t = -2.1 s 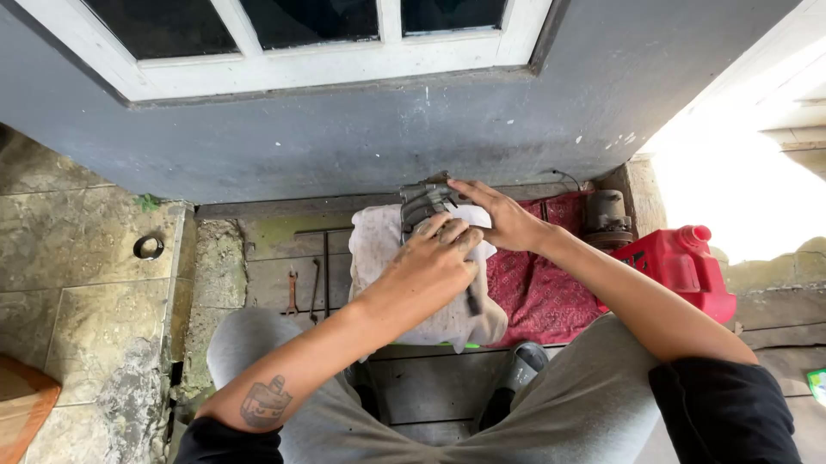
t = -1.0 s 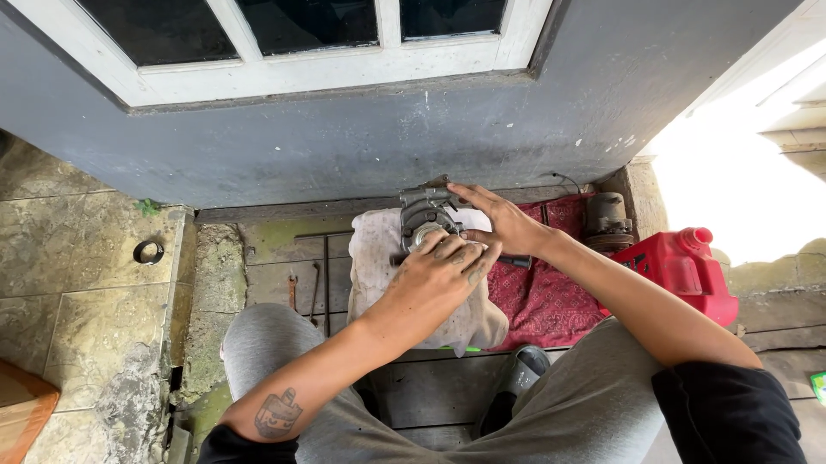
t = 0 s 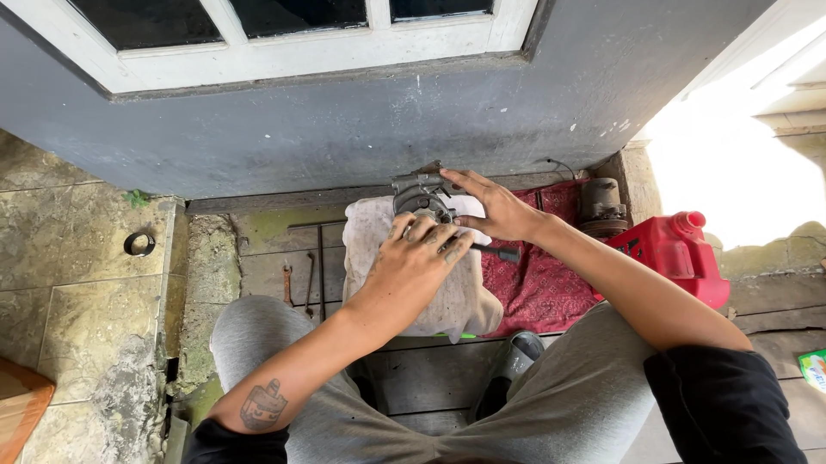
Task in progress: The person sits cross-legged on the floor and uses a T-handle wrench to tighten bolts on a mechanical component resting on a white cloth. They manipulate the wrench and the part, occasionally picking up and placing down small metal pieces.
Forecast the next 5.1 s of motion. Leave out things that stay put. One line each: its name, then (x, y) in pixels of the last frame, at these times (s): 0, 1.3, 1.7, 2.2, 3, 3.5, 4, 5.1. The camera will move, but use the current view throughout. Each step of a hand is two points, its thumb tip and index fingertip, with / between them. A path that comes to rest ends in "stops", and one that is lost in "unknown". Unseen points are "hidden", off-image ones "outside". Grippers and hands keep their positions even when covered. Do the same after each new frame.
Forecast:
left hand: (437, 257)/(469, 237) (449, 258)/(473, 239) (451, 258)/(475, 248) (477, 271)/(461, 240) (469, 247)/(469, 223) (440, 255)/(457, 214) (444, 259)/(466, 249) (448, 255)/(468, 240)

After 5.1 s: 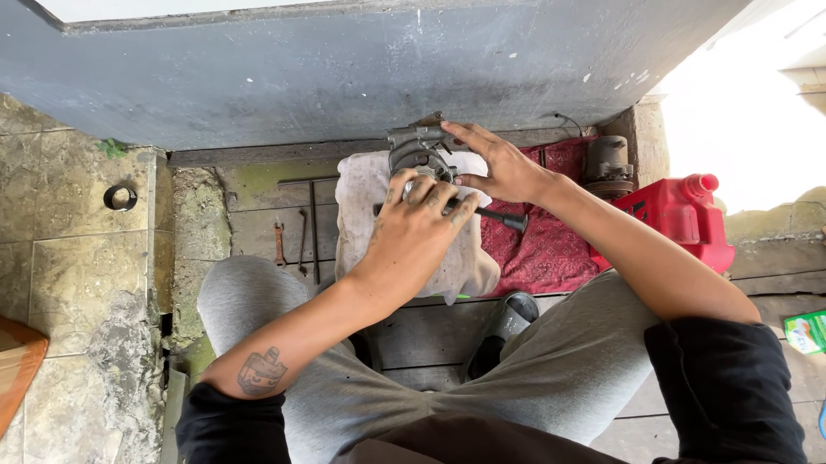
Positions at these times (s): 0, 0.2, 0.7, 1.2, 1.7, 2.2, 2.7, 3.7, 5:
left hand: (450, 220)/(473, 204) (448, 222)/(464, 220) (468, 223)/(425, 140) (453, 210)/(489, 187) (460, 236)/(467, 235) (464, 216)/(422, 180) (441, 213)/(466, 190) (495, 224)/(462, 194) (502, 226)/(458, 181)

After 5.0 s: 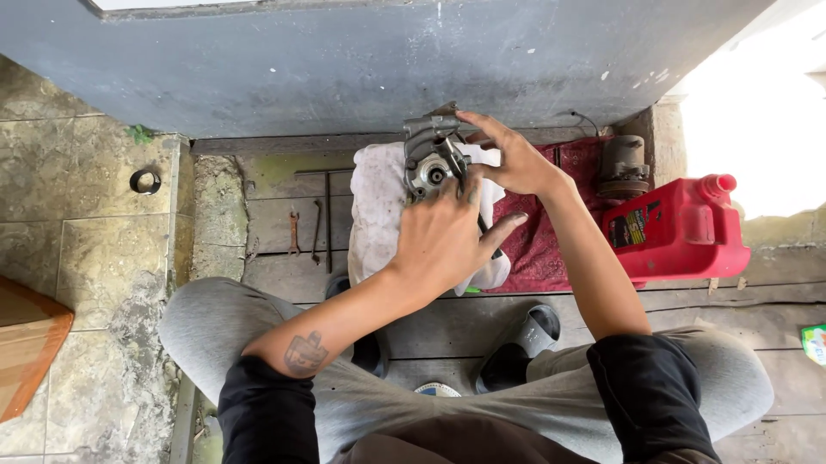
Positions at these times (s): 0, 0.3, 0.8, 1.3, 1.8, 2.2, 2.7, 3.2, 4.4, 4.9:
black three-way socket wrench: (471, 196) (471, 190) (471, 197) (467, 187) (471, 189) (476, 191) (461, 181) (468, 185) (462, 174) (461, 187)
left hand: (517, 219)/(474, 173) (466, 199)/(485, 162) (472, 188)/(500, 174) (489, 206)/(471, 179) (468, 193)/(488, 184) (478, 214)/(489, 185) (491, 203)/(470, 182) (451, 192)/(488, 172) (460, 201)/(485, 152) (465, 201)/(485, 191)

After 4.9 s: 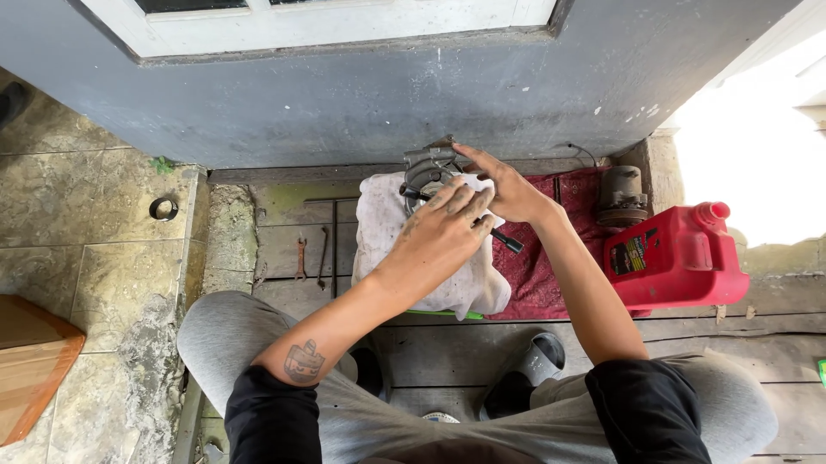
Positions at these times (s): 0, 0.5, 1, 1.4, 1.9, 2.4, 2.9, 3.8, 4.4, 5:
left hand: (466, 229)/(485, 220) (513, 238)/(484, 208) (473, 238)/(476, 216) (445, 225)/(481, 181) (453, 216)/(469, 211) (501, 228)/(460, 196) (487, 247)/(463, 193) (457, 218)/(494, 196) (476, 231)/(495, 193) (479, 227)/(485, 222)

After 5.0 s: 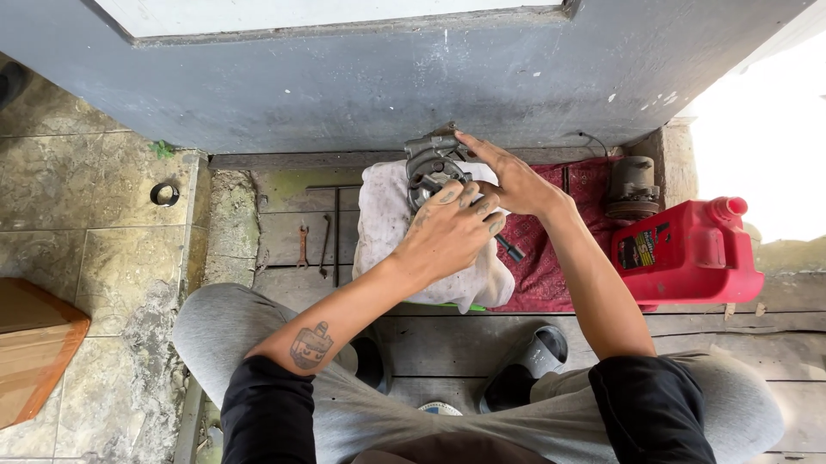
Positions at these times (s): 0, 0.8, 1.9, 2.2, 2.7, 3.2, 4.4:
black three-way socket wrench: (472, 211) (475, 210) (469, 207) (466, 204) (460, 200) (470, 211) (466, 208)
left hand: (484, 223)/(491, 218) (505, 225)/(431, 153) (481, 210)/(479, 192) (478, 199)/(483, 187) (472, 212)/(476, 203) (466, 225)/(473, 202) (468, 205)/(462, 200)

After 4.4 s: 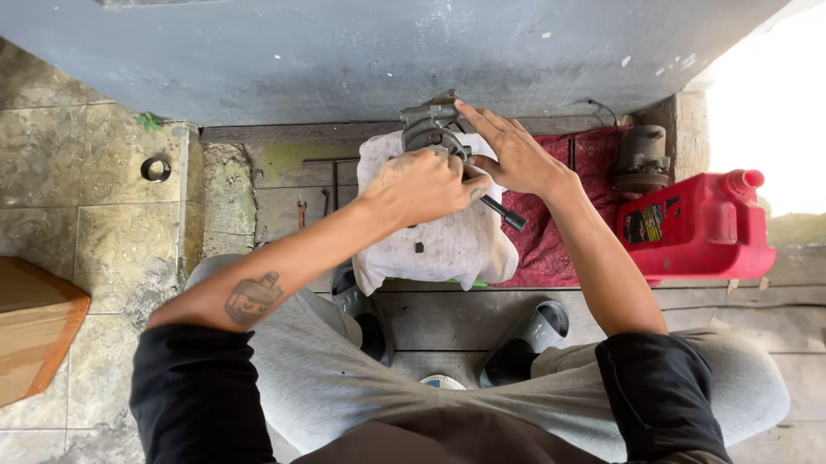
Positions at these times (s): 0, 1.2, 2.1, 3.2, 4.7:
black three-way socket wrench: (465, 182) (470, 179) (457, 184) (452, 166) (357, 157)
left hand: (467, 179)/(460, 174) (481, 182)/(448, 142) (478, 186)/(457, 144) (469, 189)/(462, 143) (351, 136)/(344, 138)
right hand: (472, 163)/(460, 105) (466, 159)/(451, 104) (468, 161)/(451, 104) (470, 156)/(450, 99) (463, 167)/(459, 122)

